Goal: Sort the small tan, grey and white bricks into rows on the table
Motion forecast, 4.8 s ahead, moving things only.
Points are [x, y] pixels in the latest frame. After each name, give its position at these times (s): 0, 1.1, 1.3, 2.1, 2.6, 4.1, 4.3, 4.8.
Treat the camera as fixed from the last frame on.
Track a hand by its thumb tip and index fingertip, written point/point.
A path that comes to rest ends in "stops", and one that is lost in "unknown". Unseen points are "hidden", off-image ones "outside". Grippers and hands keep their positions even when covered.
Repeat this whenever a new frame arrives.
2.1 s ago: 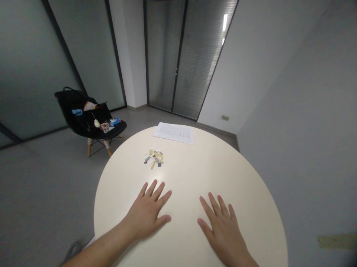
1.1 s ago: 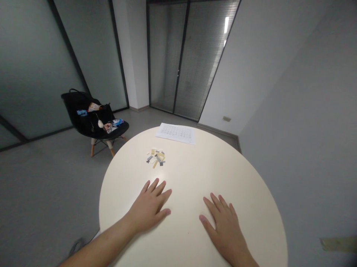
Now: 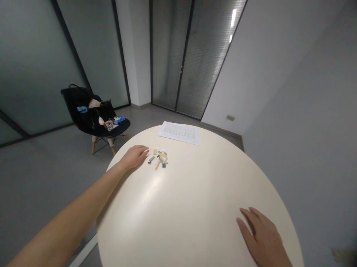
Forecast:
pile of tan, grey and white bricks: [158, 158] [158, 158] [158, 158] [158, 158] [159, 159] [158, 160] [159, 161] [168, 167]
long thin tan brick: [157, 166] [157, 166] [157, 166] [157, 166] [157, 166] [157, 166] [157, 166] [164, 176]
left hand: [148, 152]/[150, 150] [148, 148]/[151, 144] [150, 148]/[153, 144] [149, 144]/[154, 143] [138, 135]/[150, 137] [152, 145]/[157, 145] [152, 139]/[161, 141] [160, 141]/[171, 144]
right hand: [240, 219]/[241, 210] [231, 208]/[234, 201] [231, 207]/[233, 201] [164, 148]/[161, 145] [162, 137]/[158, 140] [174, 140]/[167, 143] [197, 144]/[187, 145] [201, 148]/[193, 149]

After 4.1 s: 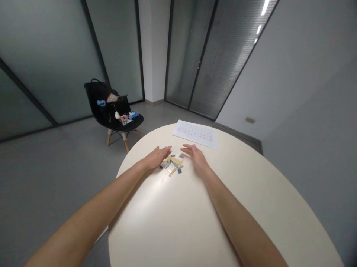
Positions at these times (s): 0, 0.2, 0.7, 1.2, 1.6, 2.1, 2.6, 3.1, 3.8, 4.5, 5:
pile of tan, grey and white bricks: [173, 164] [174, 165] [185, 173] [184, 178] [188, 189] [194, 206] [201, 223] [205, 226] stops
tiny dark grey brick: hidden hidden hidden hidden [161, 169] [161, 169] [161, 169] [165, 175] [171, 184] [189, 207] [195, 216]
long thin tan brick: [173, 171] [173, 171] [180, 183] [184, 185] [189, 197] [195, 215] [203, 234] [205, 238] [205, 238] [205, 238] [209, 246]
left hand: [168, 147]/[174, 147] [170, 141]/[178, 143] [178, 144]/[189, 147] [173, 146]/[185, 150] [171, 154]/[183, 155] [174, 166]/[187, 164] [181, 176]/[192, 173] [163, 157]/[180, 155] [168, 157]/[179, 156] [190, 179]/[198, 174] [192, 181]/[203, 179]
right hand: [194, 144]/[185, 146] [221, 151]/[207, 151] [225, 156]/[214, 156] [202, 151]/[195, 152] [211, 161]/[206, 159] [222, 176]/[216, 172] [232, 191]/[224, 185] [246, 197]/[237, 192] [251, 198]/[241, 199] [249, 198]/[239, 199] [249, 198]/[238, 199]

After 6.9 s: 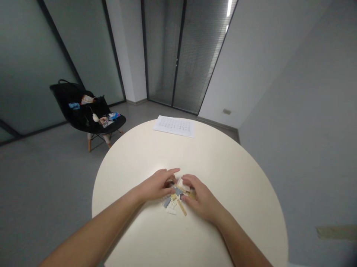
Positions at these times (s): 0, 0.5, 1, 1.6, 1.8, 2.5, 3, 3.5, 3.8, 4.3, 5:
small white brick: hidden [175, 181] [177, 180] [180, 177] [186, 173] [204, 172] [219, 164] [219, 166] stops
left hand: [174, 191]/[182, 170] [170, 176]/[173, 173] [177, 184]/[180, 178] [183, 174]/[181, 174] [186, 171]/[185, 168] [184, 171]/[183, 165] [181, 171]/[180, 170] [182, 171]/[181, 171] [183, 175]/[182, 175] [190, 194]/[191, 186] [188, 184]/[188, 181]
right hand: [185, 196]/[181, 179] [198, 180]/[196, 174] [201, 178]/[198, 176] [197, 177]/[195, 175] [189, 181]/[188, 169] [202, 174]/[202, 169] [218, 166]/[219, 161] stops

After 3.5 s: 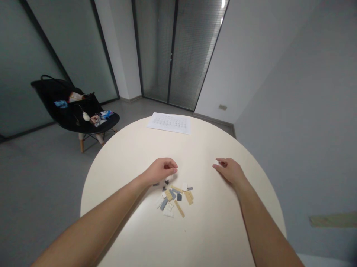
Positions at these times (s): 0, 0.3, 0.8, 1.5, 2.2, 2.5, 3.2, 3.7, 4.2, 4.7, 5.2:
small white brick: [185, 187] [185, 187] [184, 187] [183, 180] [186, 171] [187, 172] [206, 166] [222, 164] [221, 164] [220, 164] [218, 164]
left hand: [177, 170]/[176, 170] [179, 174]/[178, 175] [187, 195]/[188, 186] [185, 184]/[184, 181] [185, 169]/[185, 166] [186, 170]/[186, 168] [180, 170]/[181, 171] [174, 165]/[175, 166] [175, 165]/[175, 167] [174, 164]/[175, 166] [172, 175]/[173, 177]

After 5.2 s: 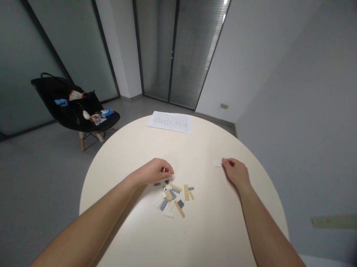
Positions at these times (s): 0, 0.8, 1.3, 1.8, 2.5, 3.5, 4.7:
wide tan brick: [186, 192] [185, 191] [184, 178] [185, 179] [213, 174] [217, 173] [215, 169]
left hand: [172, 175]/[173, 177] [186, 201]/[185, 188] [186, 177]/[184, 172] [187, 178]/[182, 167] [181, 166]/[179, 160] [181, 167]/[180, 167] [175, 188]/[176, 190]
right hand: [223, 159]/[223, 164] [224, 158]/[229, 170] [210, 163]/[215, 171] [187, 190]/[184, 170] [213, 178]/[212, 167] [217, 178]/[217, 168] [194, 187]/[197, 191]

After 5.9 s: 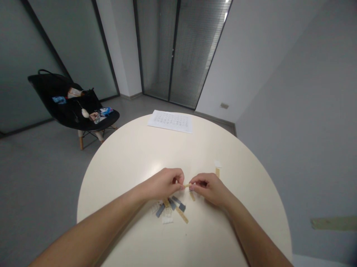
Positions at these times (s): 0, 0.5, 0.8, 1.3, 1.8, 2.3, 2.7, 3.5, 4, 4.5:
narrow tan brick: [187, 185] [188, 184] [202, 189] [218, 187] [222, 192] [218, 191] [215, 190] stops
long thin tan brick: [182, 215] [182, 215] [182, 215] [182, 215] [182, 215] [184, 216] [184, 216] [186, 174] [190, 179] [216, 182]
left hand: [182, 186]/[181, 187] [186, 185]/[184, 184] [184, 182]/[185, 182] [183, 180]/[183, 182] [182, 180]/[182, 183] [182, 218]/[184, 217] [181, 217]/[181, 217] [188, 178]/[184, 175] [190, 184]/[180, 177] [183, 176]/[178, 176]
right hand: [189, 187]/[190, 188] [191, 182]/[188, 185] [203, 183]/[204, 187] [218, 184]/[219, 189] [216, 184]/[221, 190] [216, 183]/[221, 186] [216, 182]/[222, 187] [205, 174]/[208, 179] [192, 178]/[192, 180] [216, 176]/[218, 184]

